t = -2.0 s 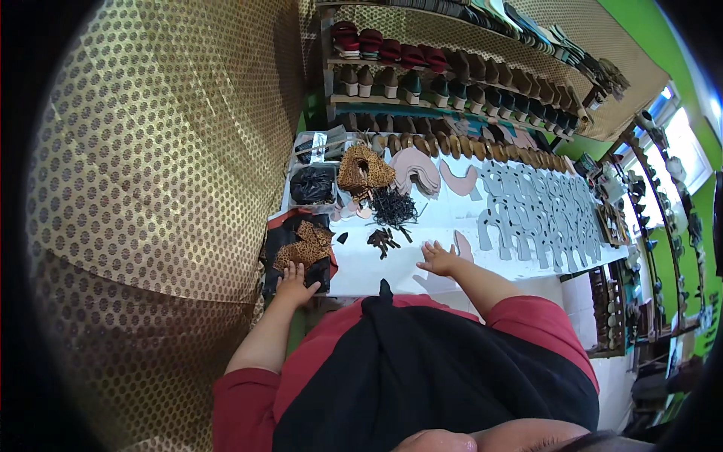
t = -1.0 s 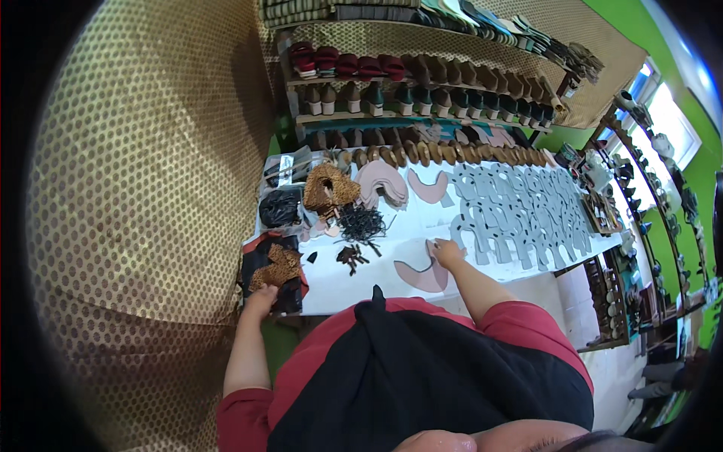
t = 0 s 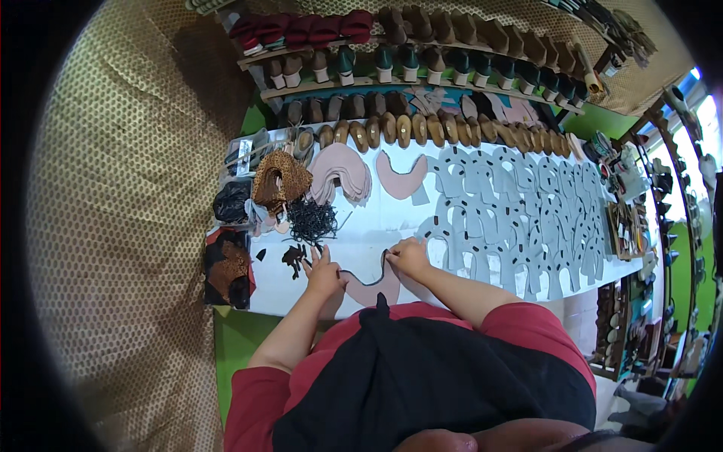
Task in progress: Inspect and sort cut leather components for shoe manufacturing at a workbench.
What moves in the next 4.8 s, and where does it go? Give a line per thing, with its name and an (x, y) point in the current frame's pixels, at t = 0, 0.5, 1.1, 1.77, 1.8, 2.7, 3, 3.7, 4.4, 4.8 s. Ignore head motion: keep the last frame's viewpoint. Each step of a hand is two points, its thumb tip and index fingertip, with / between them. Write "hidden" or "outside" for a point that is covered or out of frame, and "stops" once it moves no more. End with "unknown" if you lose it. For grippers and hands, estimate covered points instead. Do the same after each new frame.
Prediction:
pink U-shaped leather piece with black trim: (373, 293) (386, 250) (398, 191) (409, 184) stops
pink U-shaped leather piece: (340, 158) (340, 158) (340, 158) (340, 158) (340, 158) (342, 166) (356, 199) (347, 264) (293, 304) (246, 296)
left hand: (345, 284)/(338, 275) (354, 231)/(348, 226) (379, 160)/(374, 157) (328, 266)/(316, 242) (327, 271)/(315, 246) (308, 266)/(292, 245) (301, 267)/(285, 245) (285, 288)/(275, 264) (290, 293)/(280, 266) (296, 287)/(282, 259)
right hand: (387, 259)/(390, 256) (405, 224)/(407, 223) (419, 169)/(422, 167) (356, 169)/(359, 152) (353, 168)/(357, 150) (360, 168)/(360, 166) (373, 212)/(377, 201) (369, 277)/(368, 270) (349, 300)/(349, 281) (348, 296)/(350, 270)

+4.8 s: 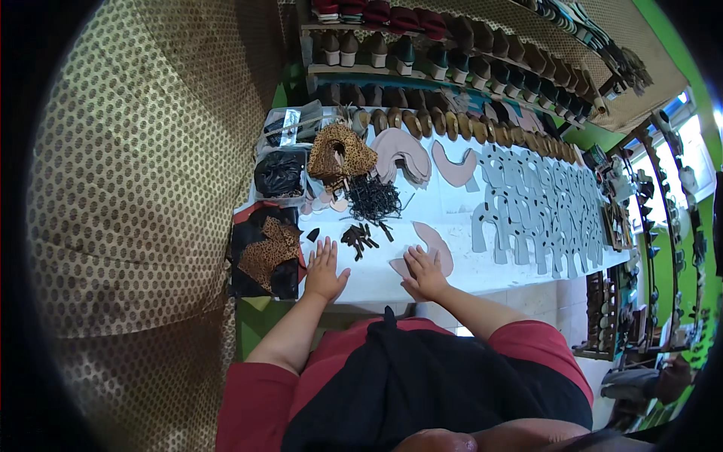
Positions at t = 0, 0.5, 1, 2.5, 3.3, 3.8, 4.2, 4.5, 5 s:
right hand: (403, 280)/(406, 253) (412, 200)/(416, 199) (406, 188)/(408, 186) (397, 266)/(396, 263) (395, 263)/(394, 260) (406, 260)/(406, 256) (406, 258)/(406, 247) (405, 259)/(407, 251) (404, 260)/(407, 256)

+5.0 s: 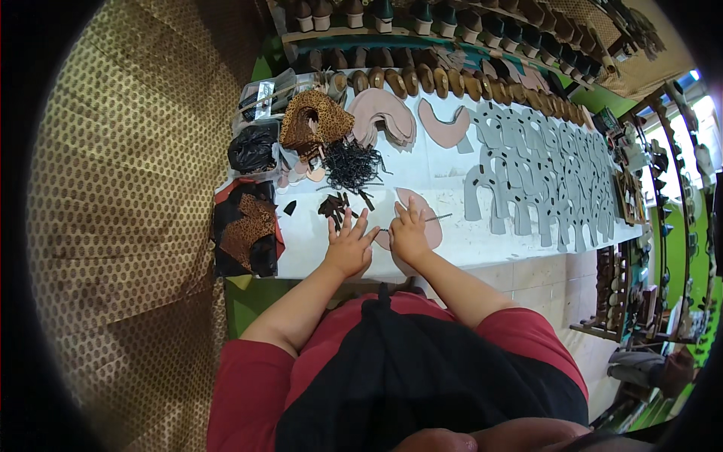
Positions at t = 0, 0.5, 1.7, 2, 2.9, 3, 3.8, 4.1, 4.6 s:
thin black reinforcement strip: (421, 221) (422, 221) (408, 227) (407, 227) (407, 235) stops
left hand: (368, 250)/(378, 229) (369, 254)/(379, 232) (388, 262)/(379, 231) (384, 263)/(377, 232) (383, 252)/(379, 226) (384, 251)/(380, 225) (381, 258)/(382, 230) stops
right hand: (390, 231)/(394, 226) (388, 238)/(386, 230) (437, 227)/(438, 222) (434, 231)/(432, 220) (436, 244)/(435, 239) stops

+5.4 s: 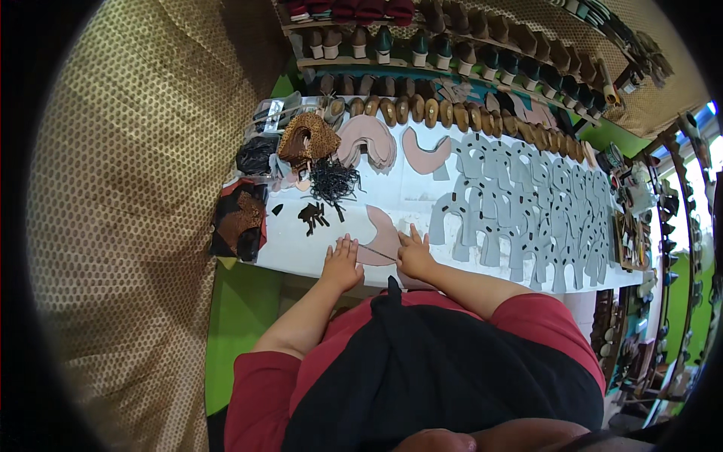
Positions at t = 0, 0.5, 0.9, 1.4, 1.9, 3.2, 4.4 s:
thin black reinforcement strip: (377, 252) (381, 249) (380, 242) (378, 239) (379, 240) (390, 233) (378, 238)
right hand: (400, 262)/(402, 258) (402, 250)/(401, 238) (399, 235)/(394, 215) (393, 226)/(389, 211) (396, 230)/(392, 216) (377, 269)/(372, 243) (358, 276)/(359, 245)

